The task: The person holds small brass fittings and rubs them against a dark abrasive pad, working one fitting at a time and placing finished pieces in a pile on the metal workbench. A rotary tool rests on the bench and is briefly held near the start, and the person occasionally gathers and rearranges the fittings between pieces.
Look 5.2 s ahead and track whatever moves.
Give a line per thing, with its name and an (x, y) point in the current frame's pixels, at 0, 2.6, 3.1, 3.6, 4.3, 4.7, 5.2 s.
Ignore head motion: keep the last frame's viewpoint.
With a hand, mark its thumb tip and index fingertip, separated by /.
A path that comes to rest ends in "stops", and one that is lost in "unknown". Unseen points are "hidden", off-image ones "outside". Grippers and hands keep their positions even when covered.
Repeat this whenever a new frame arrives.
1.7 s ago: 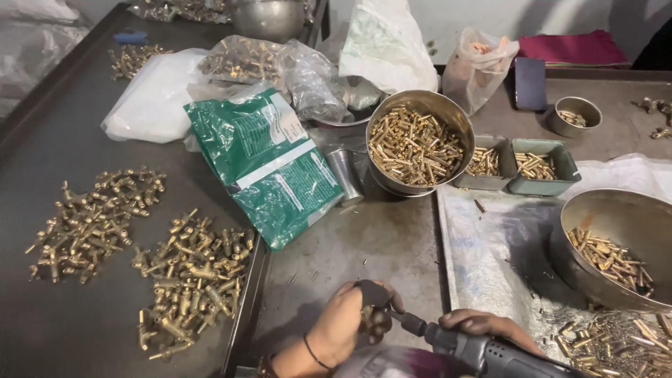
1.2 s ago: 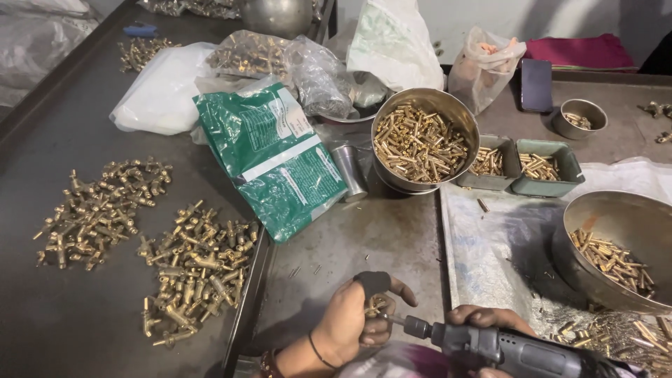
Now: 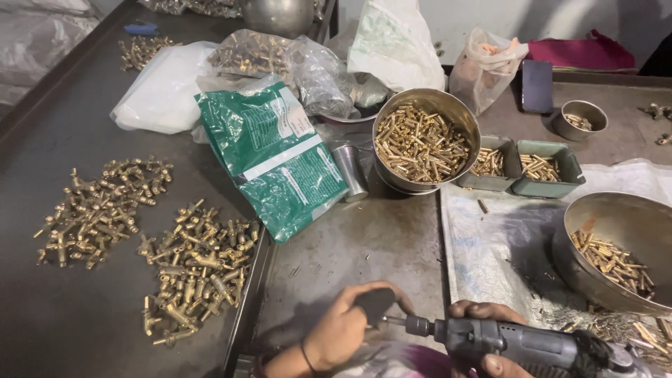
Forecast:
grey rotary tool: (506, 344) hidden hidden (452, 323) (385, 314) stops
dense pile of brass fittings: (197, 271) (210, 278) (212, 287) (216, 294) (198, 330) (179, 318) (199, 291)
left hand: (382, 295)/(401, 305) (182, 254)/(206, 224) (191, 269)/(202, 236) (189, 281)/(196, 243) (165, 317)/(169, 281) outside/(127, 368) (141, 362)/(129, 336)

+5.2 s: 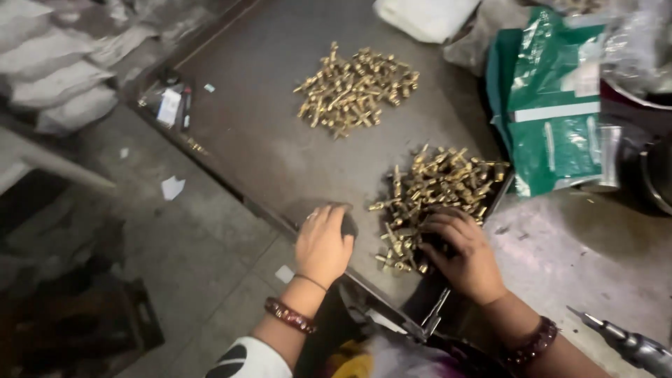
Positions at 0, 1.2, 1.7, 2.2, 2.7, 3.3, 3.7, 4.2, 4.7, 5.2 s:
dense pile of brass fittings: (433, 200) (441, 178) stops
handful of brass fittings: hidden hidden (393, 206) (401, 224) (401, 217) (384, 205) (344, 168) (340, 182) (387, 203) (355, 232)
left hand: (349, 234)/(346, 208) (349, 226)/(351, 202) (385, 206)/(410, 192) (401, 207)/(412, 210) (382, 206)/(404, 207) (358, 199)/(390, 184) (343, 150)/(356, 159) (363, 170)/(383, 162) (373, 201)/(396, 180) (365, 218)/(380, 211)
right hand: (423, 246)/(427, 225) (422, 230)/(429, 217) (420, 215)/(420, 215) (434, 233)/(419, 243) (419, 234)/(419, 245) (418, 221)/(400, 238) (393, 167)/(404, 169) (396, 171)/(403, 168) (422, 214)/(403, 231) (399, 215)/(401, 223)

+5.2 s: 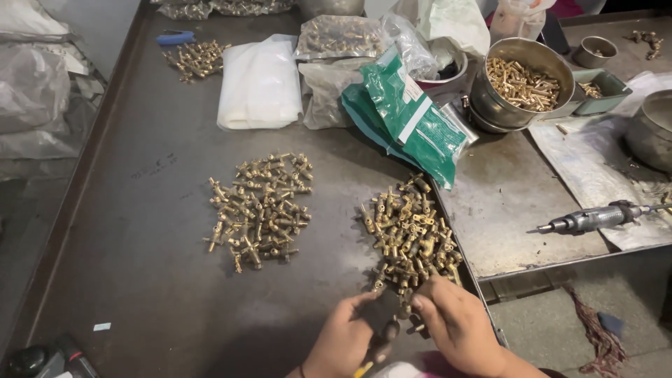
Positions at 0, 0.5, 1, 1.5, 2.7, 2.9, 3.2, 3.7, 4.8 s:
handful of brass fittings: (384, 336) (382, 304) (344, 310) (332, 314) (357, 337) (362, 329) (360, 297) stops
left hand: (380, 316)/(386, 299) (385, 312)/(387, 286) (324, 290)/(341, 276) (329, 280)/(337, 277) (364, 294)/(378, 302) (365, 300)/(372, 291) (370, 302)/(372, 286) (369, 303)/(370, 283) (349, 312)/(358, 295)
right hand: (418, 297)/(423, 301) (411, 290)/(415, 315) (376, 248)/(384, 259) (350, 216)/(356, 207) (389, 291)/(395, 291) (395, 281)/(403, 294) (394, 273)/(390, 294) (393, 270)/(400, 298) (393, 308)/(390, 299)

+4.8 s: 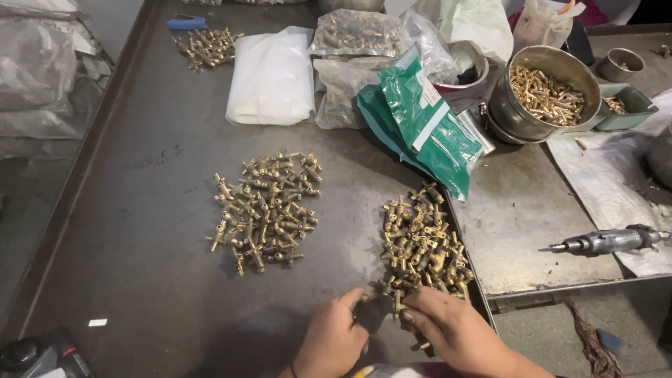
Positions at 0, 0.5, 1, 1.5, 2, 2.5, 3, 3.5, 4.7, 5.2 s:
loose pile of brass fittings: (265, 210) (265, 210) (265, 210) (265, 210) (270, 195) (230, 184) (215, 184) (196, 175) (194, 168) (193, 165)
handful of brass fittings: (376, 307) (374, 303) (376, 308) (325, 356) (303, 350) stops
left hand: (365, 320)/(374, 303) (389, 312)/(391, 285) (379, 321)/(383, 282) (311, 334)/(321, 310) (300, 242)/(311, 201) (286, 196)/(280, 162) (293, 174)/(294, 145) (263, 201)/(246, 153) (243, 223)/(204, 187) unknown
right hand: (411, 319)/(408, 309) (418, 302)/(414, 320) (414, 299)/(414, 323) (407, 314)/(405, 323) (426, 322)/(422, 318) (448, 321)/(446, 323) (447, 310)/(451, 313) (439, 306)/(445, 306) (443, 299)/(443, 279) (443, 302)/(441, 276)

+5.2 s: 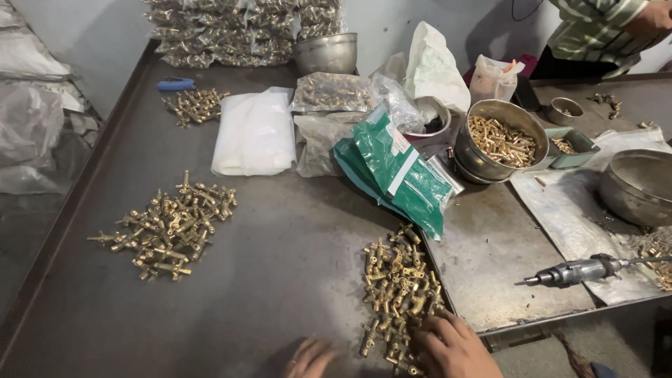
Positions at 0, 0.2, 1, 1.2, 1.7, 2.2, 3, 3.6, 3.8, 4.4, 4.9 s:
right hand: (421, 356)/(416, 328) (431, 350)/(424, 323) (422, 354)/(422, 338) (414, 347)/(415, 330) (396, 360)/(394, 352) (401, 371)/outside outside outside outside outside outside

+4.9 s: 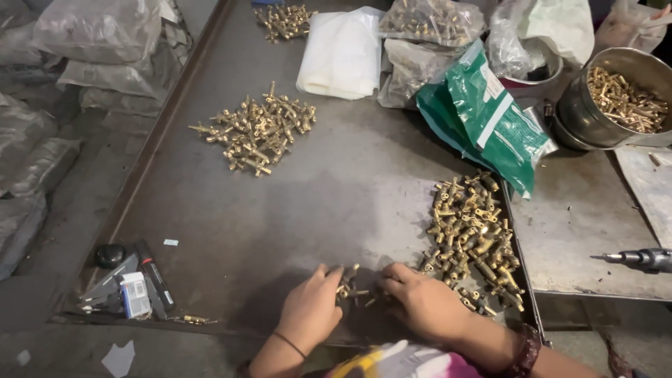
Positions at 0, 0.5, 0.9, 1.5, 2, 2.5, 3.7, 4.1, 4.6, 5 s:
handful of brass fittings: (355, 290) (359, 258) (375, 254) (383, 261) (392, 267) (385, 266) (376, 269) (366, 268) (369, 278) (357, 275)
left hand: (333, 308)/(339, 268) (358, 270)/(362, 248) (374, 263)/(379, 248) (373, 257)/(384, 253) (381, 264)/(389, 258) (382, 267)/(387, 254) (364, 277)/(368, 244) (367, 260)/(378, 253) (353, 241)/(384, 249) (335, 238)/(371, 241)
right hand: (393, 313)/(379, 284) (407, 271)/(402, 254) (415, 261)/(413, 243) (415, 262)/(411, 235) (422, 272)/(410, 250) (421, 277)/(417, 256) (415, 297)/(410, 275) (416, 289)/(414, 277) (403, 292)/(384, 258) (437, 277)/(426, 263)

